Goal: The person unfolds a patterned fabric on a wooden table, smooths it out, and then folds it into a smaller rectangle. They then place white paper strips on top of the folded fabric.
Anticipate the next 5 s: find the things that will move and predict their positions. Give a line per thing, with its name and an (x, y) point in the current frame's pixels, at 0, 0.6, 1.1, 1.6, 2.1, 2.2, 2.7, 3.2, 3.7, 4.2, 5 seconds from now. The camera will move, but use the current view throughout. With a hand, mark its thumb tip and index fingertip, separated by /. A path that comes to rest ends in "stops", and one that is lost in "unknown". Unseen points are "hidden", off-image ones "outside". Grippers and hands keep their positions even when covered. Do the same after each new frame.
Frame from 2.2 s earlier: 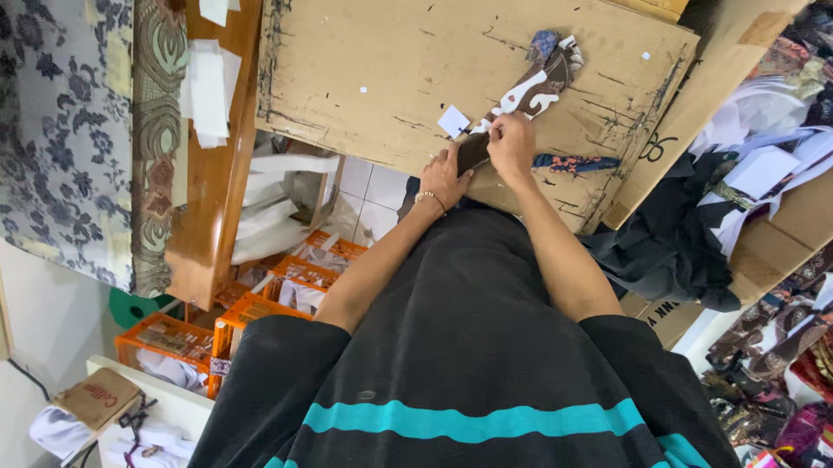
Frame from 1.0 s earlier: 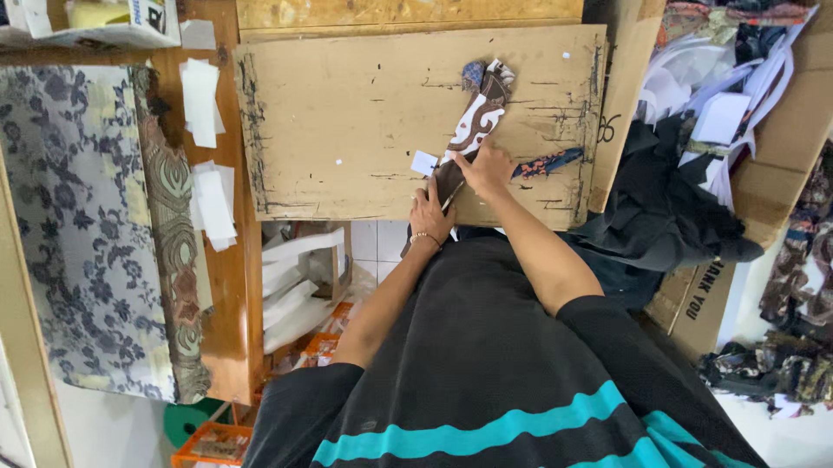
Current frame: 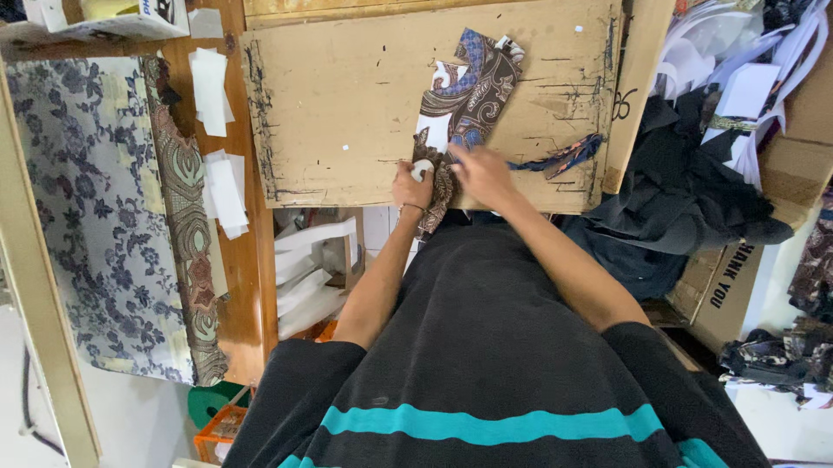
brown floral batik fabric panel: (462, 110) (481, 131) (488, 118) (458, 126) (498, 93) (502, 79) (630, 160) (509, 93) (424, 106) (425, 111) (398, 124)
long brown batik panel with white scroll border: hidden hidden hidden hidden hidden hidden (441, 68) (441, 68) (441, 68) (441, 68) (482, 68)
left hand: (429, 170)/(411, 166) (429, 175)/(419, 174) (434, 157)/(432, 152) (379, 150)/(378, 145) (478, 139)/(479, 113) (500, 136)/(504, 109) (682, 214)/(706, 192) (408, 84)/(426, 82) (343, 147)/(340, 145) (347, 156)/(338, 153) (322, 167)/(310, 164)
right hand: (454, 167)/(451, 150) (464, 174)/(487, 165) (455, 168)/(463, 155) (481, 146)/(492, 142) (465, 173)/(473, 135) (467, 180)/(473, 143) (559, 199)/(577, 164) (508, 165)/(514, 127) (469, 151)/(482, 135) (460, 145)/(465, 146) (478, 111)/(528, 93)

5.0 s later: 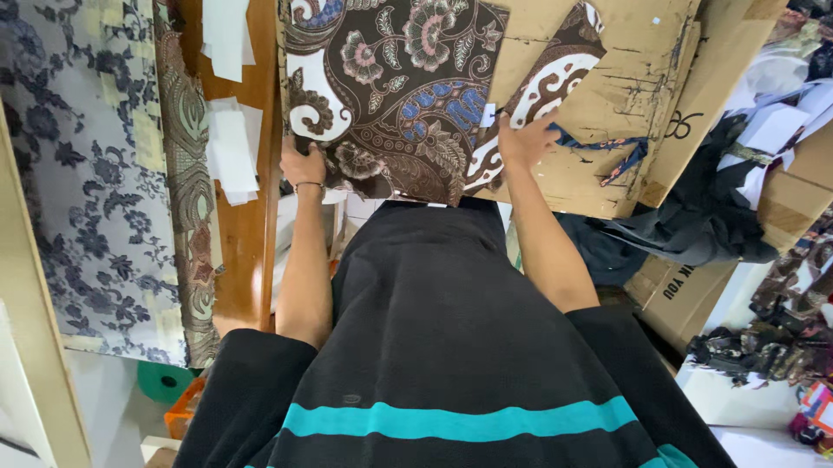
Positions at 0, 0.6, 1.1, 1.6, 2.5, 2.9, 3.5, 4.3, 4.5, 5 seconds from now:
brown floral batik fabric panel: (394, 97) (391, 92) (373, 89) stops
long brown batik panel with white scroll border: (544, 91) (551, 100) (513, 90) (514, 84) (497, 52) (497, 52) (497, 52) (526, 59) (525, 72) (540, 93)
small brown batik fabric piece: hidden hidden hidden hidden (544, 40) outside outside hidden hidden hidden
left hand: (313, 144)/(297, 138) (372, 139)/(344, 115) (428, 149)/(420, 122) (433, 161)/(426, 137) (412, 42)/(392, 11) (416, 51)/(399, 16) (414, 59)/(396, 27) (417, 54)/(398, 21) (417, 53)/(398, 19) (414, 46)/(395, 14)
right hand: (503, 117)/(560, 110) (522, 119)/(534, 115) (465, 133)/(483, 111) (509, 102)/(514, 105) (544, 49)/(549, 27) outside outside (483, 102)/(518, 87) (493, 113)/(520, 96) (565, 129)/(568, 119)

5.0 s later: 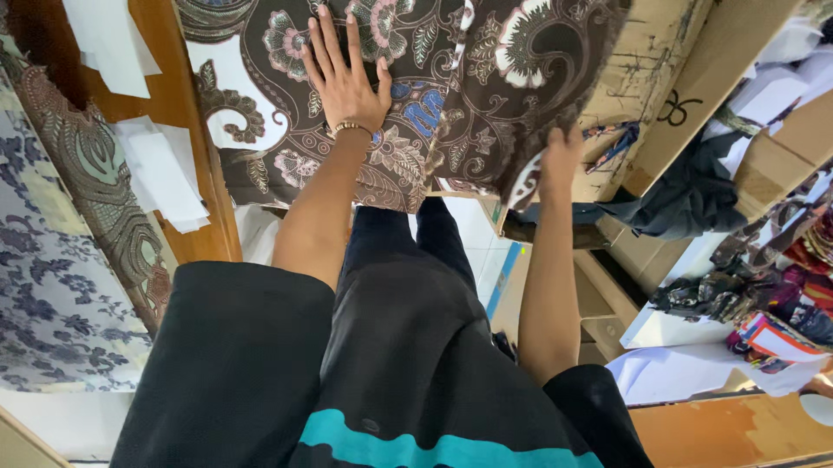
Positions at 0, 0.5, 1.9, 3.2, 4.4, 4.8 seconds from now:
long brown batik panel with white scroll border: (527, 91) (533, 96) (556, 121) (562, 127) (573, 137) (564, 133)
right hand: (555, 132)/(557, 118) (473, 99)/(491, 88) (611, 136)/(651, 133) (594, 145)/(637, 143) (656, 158)/(654, 147) (649, 158)/(651, 142)

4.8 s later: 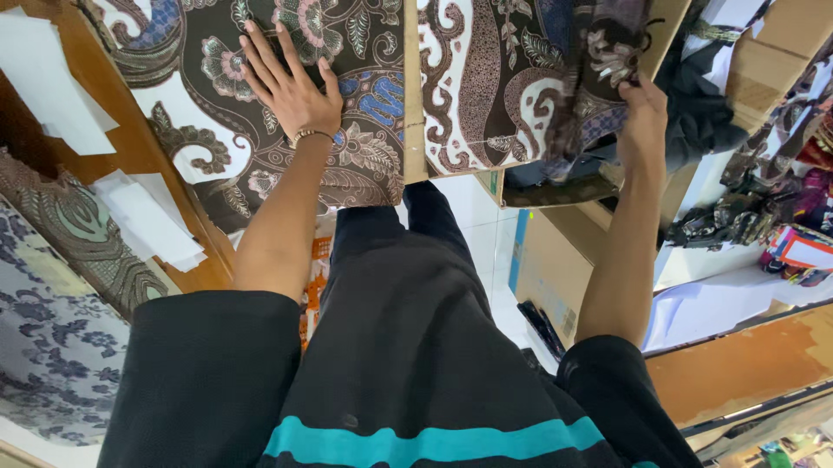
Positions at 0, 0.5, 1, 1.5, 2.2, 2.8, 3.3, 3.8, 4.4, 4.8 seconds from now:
brown floral batik fabric panel: (273, 101) (273, 101) (273, 101) (273, 101) (273, 101) (234, 91) (219, 82) (151, 63) outside outside
long brown batik panel with white scroll border: (527, 85) (488, 76) (501, 83) (530, 86) (502, 69) (454, 30) (426, 34) (397, 67) (546, 108) (546, 108)
left hand: (318, 58)/(274, 21) (317, 56)/(273, 19) (315, 56)/(273, 18) (315, 52)/(272, 12) (245, 112)/(179, 100) (360, 154)/(328, 116) (306, 130)/(286, 112) (300, 130)/(267, 115) (714, 259)/(748, 234) (774, 271)/(813, 231)
right hand: (626, 87)/(627, 68) (449, 115)/(453, 92) (557, 111)/(550, 83) (637, 112)/(626, 82) (603, 84)/(594, 53) (362, 75)/(370, 64) (363, 74)/(372, 43) (389, 144)/(400, 86) (820, 174)/(786, 127) outside

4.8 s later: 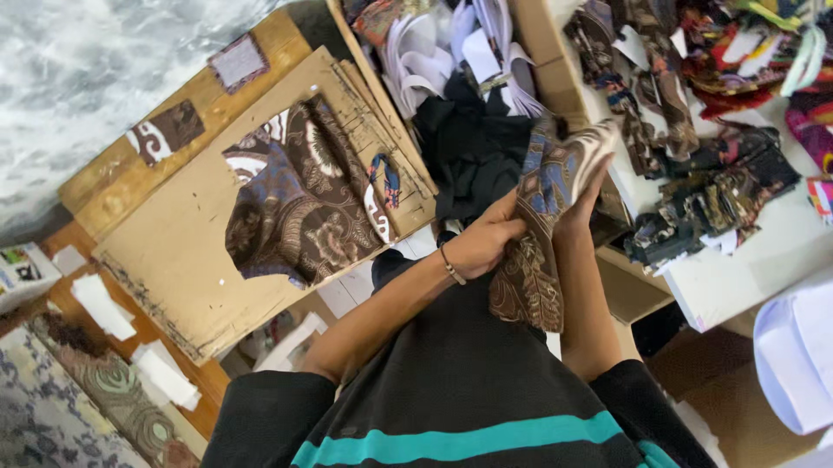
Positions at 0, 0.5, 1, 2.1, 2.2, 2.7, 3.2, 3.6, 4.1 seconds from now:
brown floral batik fabric panel: (544, 221) (560, 128) (445, 118) stops
long brown batik panel with white scroll border: (306, 195) (306, 195) (326, 224) (301, 207) (290, 214) (260, 202) (269, 184) (282, 175) (201, 229)
blue and red patterned fabric strip: (385, 178) (385, 178) (385, 178) (271, 91) (254, 106) (181, 170) stops
left hand: (526, 226)/(541, 177) (503, 226)/(502, 208) (299, 259)/(270, 284) (280, 256)/(275, 264) (281, 253)/(282, 255) (280, 221)/(273, 209) (296, 233)/(271, 212) (279, 233)/(259, 224) (213, 240)/(180, 223)
right hand: (614, 153)/(566, 135) (573, 76)/(592, 48) (415, 216)/(406, 188) (186, 87)/(201, 80) (165, 118)/(175, 99) (222, 244)/(209, 210) (285, 149)/(272, 99) (323, 118)/(325, 65) (243, 230)/(208, 209)

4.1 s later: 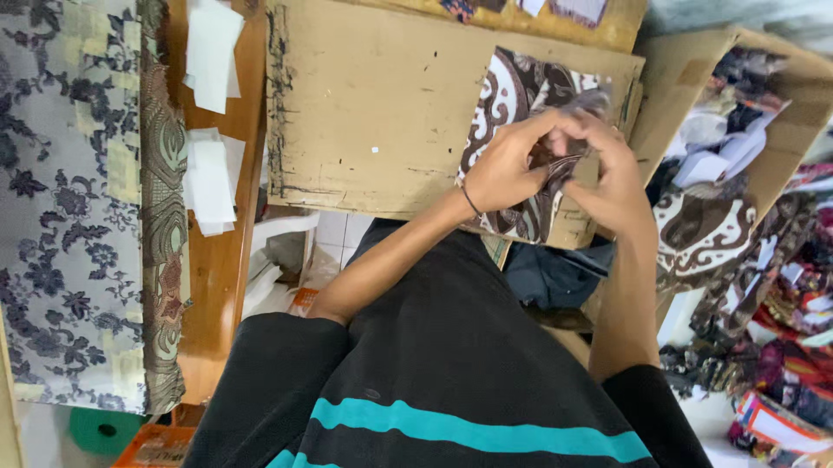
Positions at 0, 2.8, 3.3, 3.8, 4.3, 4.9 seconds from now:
long brown batik panel with white scroll border: (534, 137) (600, 220) (553, 223) (546, 198) (538, 146) (456, 135)
left hand: (548, 166)/(576, 133) (437, 218)/(447, 210) (421, 217)/(427, 209) (343, 114)/(347, 103) (219, 111)/(222, 111) (292, 178)/(298, 176)
right hand: (564, 180)/(566, 129) (826, 363)/(813, 346) (673, 353)/(669, 334) (695, 296)/(692, 281) (694, 216)/(695, 205) (568, 214)/(562, 208)

